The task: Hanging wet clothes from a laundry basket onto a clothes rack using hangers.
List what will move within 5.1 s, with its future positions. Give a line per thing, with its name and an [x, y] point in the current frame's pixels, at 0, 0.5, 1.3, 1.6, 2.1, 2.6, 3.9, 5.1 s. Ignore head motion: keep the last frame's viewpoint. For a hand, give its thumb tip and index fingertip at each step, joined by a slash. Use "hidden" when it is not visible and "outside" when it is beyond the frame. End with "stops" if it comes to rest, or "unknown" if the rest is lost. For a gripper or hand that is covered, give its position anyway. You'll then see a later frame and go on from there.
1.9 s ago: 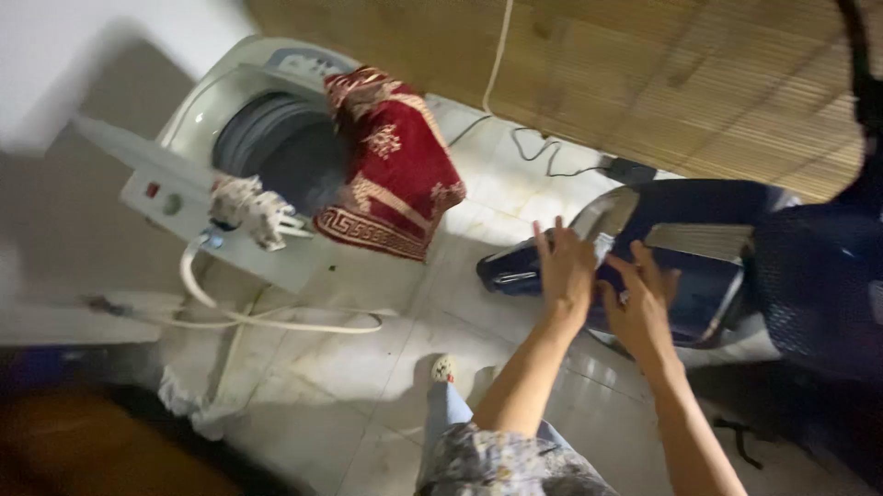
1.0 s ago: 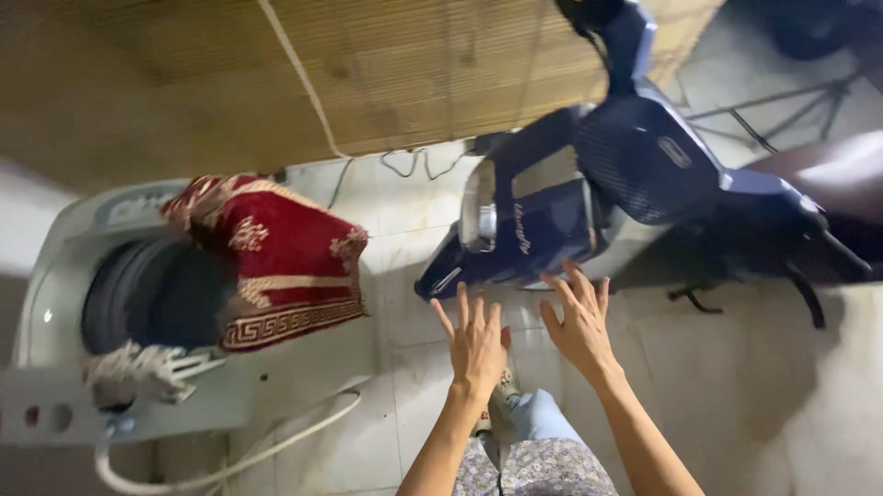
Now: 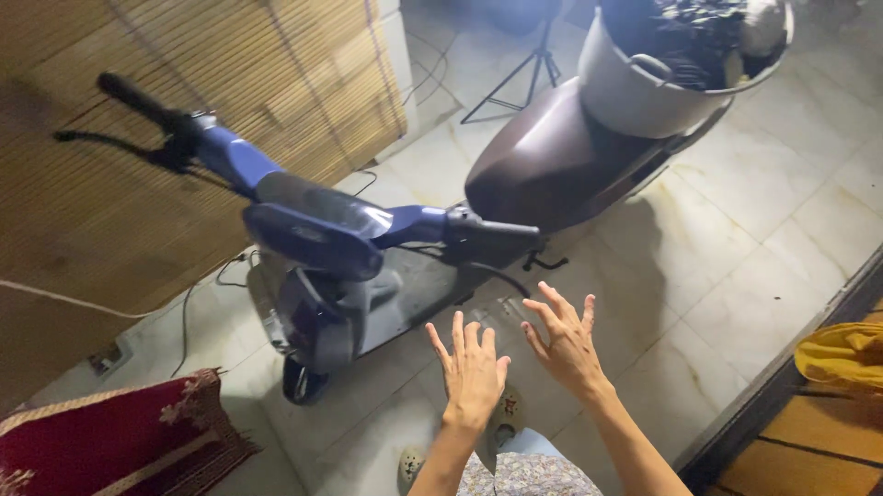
left hand: [507, 360]/[488, 333] [615, 280]/[601, 253] [726, 192]/[719, 160] [770, 149]/[762, 120] [838, 107]/[831, 74] [841, 120]/[835, 90] [828, 127]/[815, 93] outside/[843, 64]
right hand: [524, 327]/[525, 303] [633, 263]/[638, 241] [762, 183]/[778, 156] [817, 135]/[834, 108] [863, 103]/[876, 76] [865, 80]/outside outside outside

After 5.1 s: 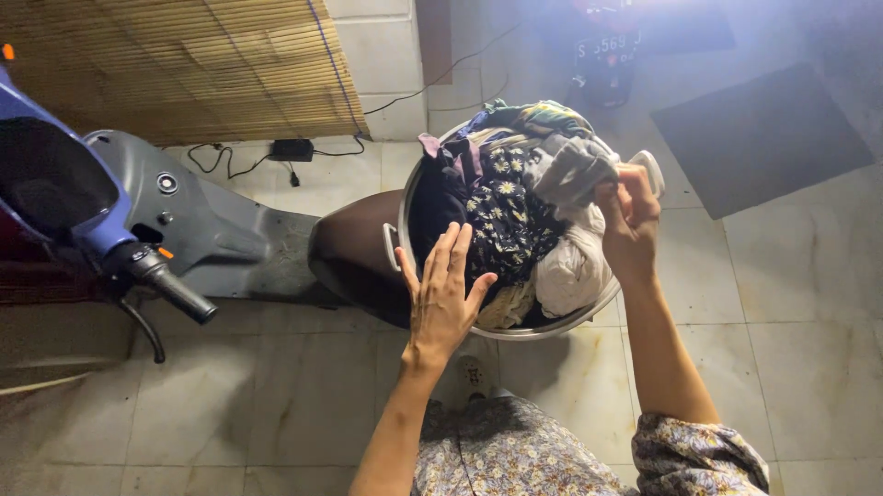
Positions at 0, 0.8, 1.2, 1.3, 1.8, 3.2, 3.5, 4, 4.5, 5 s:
small light grey garment: [571, 172] [332, 373] [292, 469] [304, 488] [347, 453] [435, 388] [441, 385] [444, 388] [459, 393] [470, 389]
left hand: [495, 275]/[465, 226] [365, 370]/[343, 351] [326, 458]/[311, 458] [326, 481]/[317, 482] [357, 480]/[350, 458] [499, 395]/[481, 395] [500, 396]/[483, 395] [504, 393]/[484, 394] [517, 396]/[497, 400] [526, 383]/[513, 389]
right hand: [605, 185]/[597, 182] [413, 397]/[384, 327] [391, 395]/[375, 366] [397, 414]/[382, 377] [422, 384]/[414, 368] [437, 331]/[426, 333] [442, 328]/[429, 330] [442, 332]/[434, 335] [448, 337]/[438, 344] [449, 341]/[442, 344]

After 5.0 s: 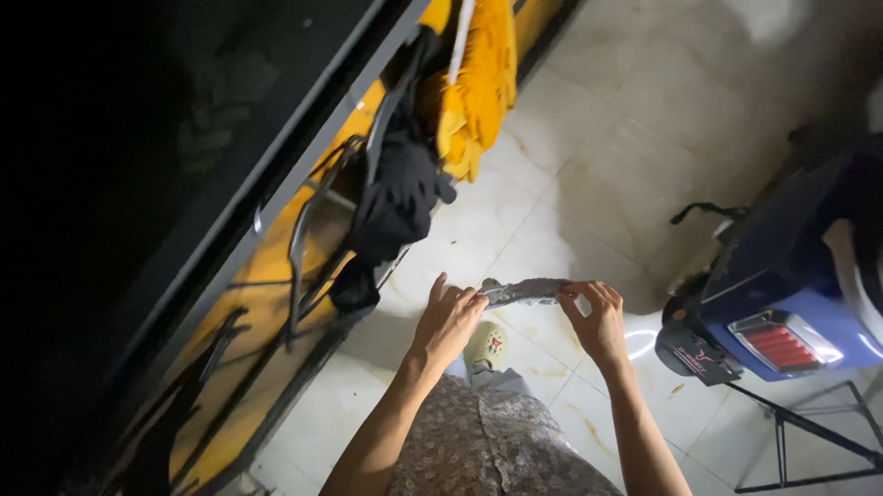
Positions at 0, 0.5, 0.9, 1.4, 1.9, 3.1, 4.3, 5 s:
small light grey garment: [524, 291] [519, 289] [523, 290] [535, 276] [515, 294] [530, 277] [566, 272] [549, 308]
black hanger with metal hook: hidden hidden [330, 314] [330, 314] [417, 249] [441, 243] [489, 286] [556, 273]
left hand: [474, 314]/[479, 300] [475, 321]/[477, 305] [487, 327]/[489, 303] [411, 298]/[413, 260] [412, 284]/[414, 254] [429, 275]/[440, 253] [484, 303]/[491, 295] [506, 325]/[519, 319]
right hand: [561, 297]/[564, 290] [559, 293]/[559, 288] [568, 289]/[560, 279] [561, 285]/[556, 277] [554, 296]/[546, 286] [566, 288]/[554, 277] [591, 296]/[584, 273] [562, 299]/[567, 294]

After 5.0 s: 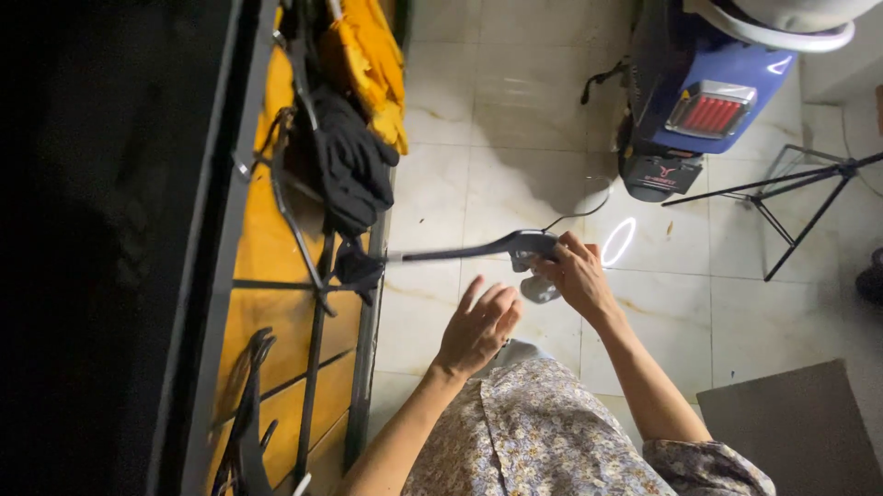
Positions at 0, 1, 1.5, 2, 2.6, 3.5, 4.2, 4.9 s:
small light grey garment: [535, 276] [531, 282] [529, 255] [526, 275] [536, 284] [530, 269] [533, 287] [555, 305]
black hanger with metal hook: [524, 244] [591, 259] [597, 255] [577, 265] [564, 279] [556, 306] [561, 303] [582, 309]
left hand: [510, 311]/[516, 299] [484, 277]/[494, 260] [495, 264]/[509, 253] [503, 266]/[518, 245] [515, 274]/[515, 254] [475, 228]/[485, 214] [476, 217]/[483, 232] [497, 254]/[503, 267]
right hand: [540, 261]/[543, 255] [577, 286]/[580, 285] [572, 290]/[575, 283] [547, 299]/[551, 303] [563, 312]/[563, 308] [575, 338]/[578, 335] [583, 339]/[598, 342] [634, 329]/[625, 325]

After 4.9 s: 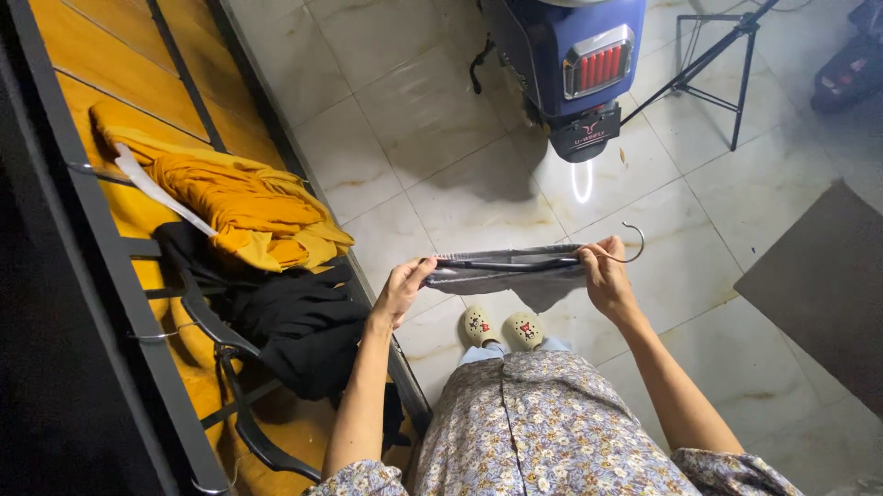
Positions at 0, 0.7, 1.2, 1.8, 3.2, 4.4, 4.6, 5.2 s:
small light grey garment: [508, 273] [528, 268] [555, 261] [548, 261] [529, 249] [477, 191] [439, 181] [311, 139]
black hanger with metal hook: [531, 263] [533, 276] [547, 266] [531, 247] [532, 230] [459, 163] [410, 156] [275, 127]
left hand: [430, 261]/[445, 267] [433, 264]/[437, 249] [491, 268]/[496, 253] [472, 248]/[462, 235] [461, 234]/[451, 227] [453, 209]/[432, 175] [422, 202]/[404, 162] [356, 203]/[334, 185]
right hand: [584, 253]/[577, 253] [567, 272]/[568, 267] [547, 256]/[551, 253] [588, 256]/[587, 237] [581, 276]/[606, 237] [529, 212]/[519, 204] [507, 189]/[494, 185] [409, 160]/[395, 119]

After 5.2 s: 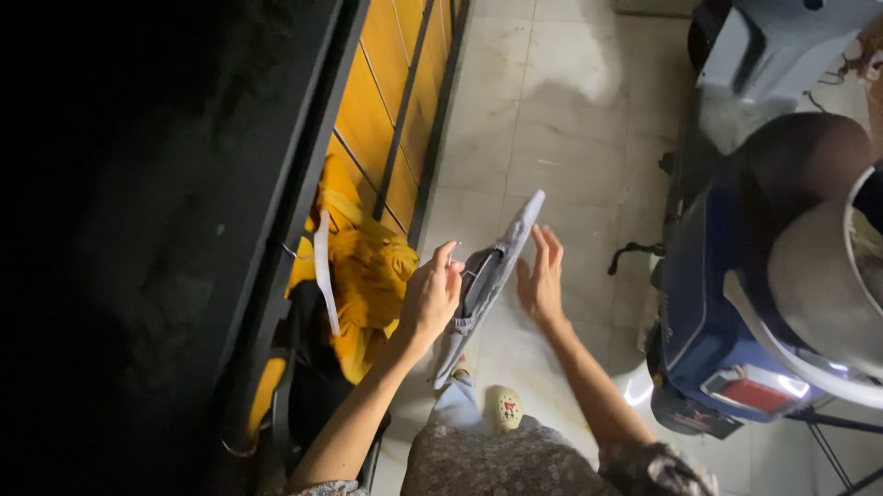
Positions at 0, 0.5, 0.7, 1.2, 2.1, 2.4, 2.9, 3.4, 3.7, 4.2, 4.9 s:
small light grey garment: [490, 282] [468, 241] [444, 254] [433, 239] [294, 151] [294, 151] [294, 151] [294, 151] [294, 151] hidden hidden
black hanger with metal hook: [479, 278] [450, 248] [431, 245] [409, 231] [265, 127] [265, 127] [265, 127] [265, 127] hidden hidden hidden
crumpled white garment: outside outside outside outside outside outside outside outside outside outside [546, 329]
left hand: [456, 267]/[451, 242] [418, 232]/[408, 200] [403, 229]/[408, 205] [382, 213]/[376, 187] [385, 260]/[399, 227] [406, 255]/[410, 220] [426, 232]/[432, 202] [454, 228]/[466, 202] [458, 229]/[476, 202] [473, 236]/[502, 214] [470, 238]/[492, 235]
right hand: [521, 262]/[537, 227] [442, 283]/[460, 251] [433, 276]/[446, 242] [411, 259]/[424, 227] [424, 275]/[439, 245] [445, 270]/[457, 241] [474, 244]/[485, 221] [532, 244]/[546, 227] [553, 246]/[603, 233] [511, 248]/[571, 249] [519, 334]/[528, 339]

